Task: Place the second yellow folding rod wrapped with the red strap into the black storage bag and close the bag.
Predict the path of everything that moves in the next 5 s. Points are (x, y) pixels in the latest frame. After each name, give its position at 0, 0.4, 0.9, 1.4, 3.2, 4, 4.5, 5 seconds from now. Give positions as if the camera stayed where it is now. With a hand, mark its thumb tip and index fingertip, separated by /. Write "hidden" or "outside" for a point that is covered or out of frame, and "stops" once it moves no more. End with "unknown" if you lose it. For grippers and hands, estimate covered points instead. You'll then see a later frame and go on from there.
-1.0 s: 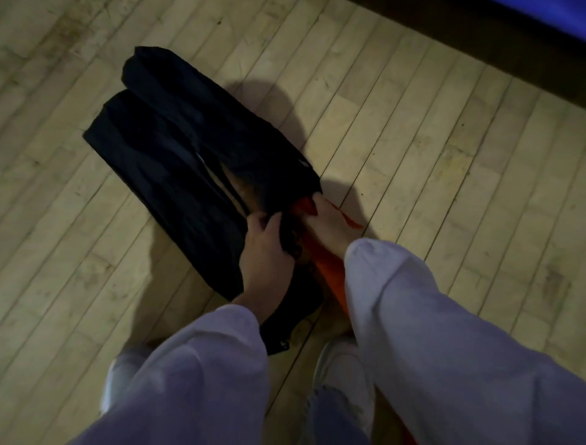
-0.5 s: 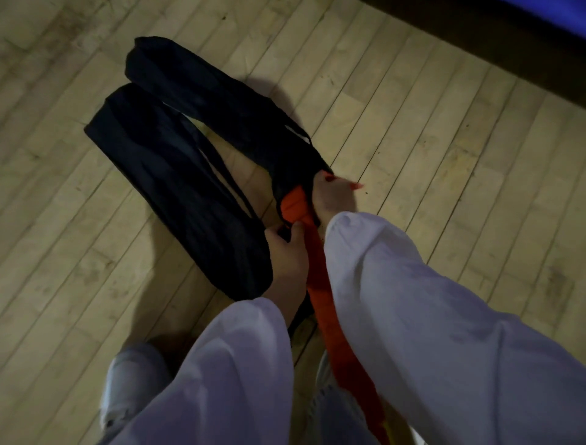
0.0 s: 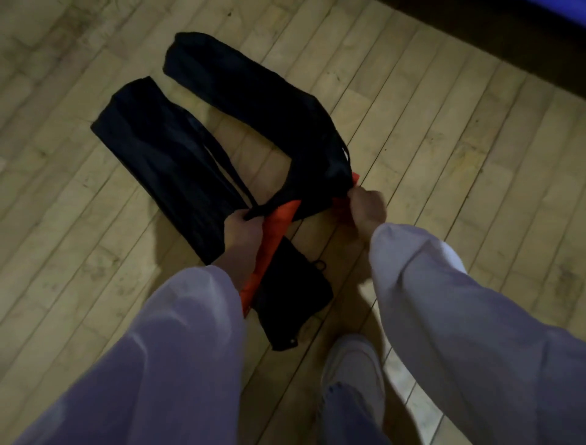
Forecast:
black storage bag: (270, 110) (268, 104) (276, 94) (269, 82) (215, 216) (203, 215) (156, 177) hidden
black storage bag: (192, 197) (192, 197) (192, 197) (192, 197) (186, 219) (184, 218) (123, 175) hidden
yellow folding rod wrapped in red strap: (256, 275) (245, 288) (295, 300) (326, 272) (308, 327) (300, 346) (267, 334) hidden
left hand: (263, 211)/(261, 212) (268, 192)/(253, 213) (265, 176)/(234, 190) (282, 178)/(280, 189) (237, 257)/(220, 253) (200, 247)/(199, 238) (153, 182)/(164, 177) unknown
right hand: (353, 192)/(352, 202) (332, 202)/(337, 205) (299, 214)/(290, 243) (291, 211)/(287, 227) (283, 297)/(273, 297) (195, 222)/(221, 214) (120, 156)/(156, 153) unknown

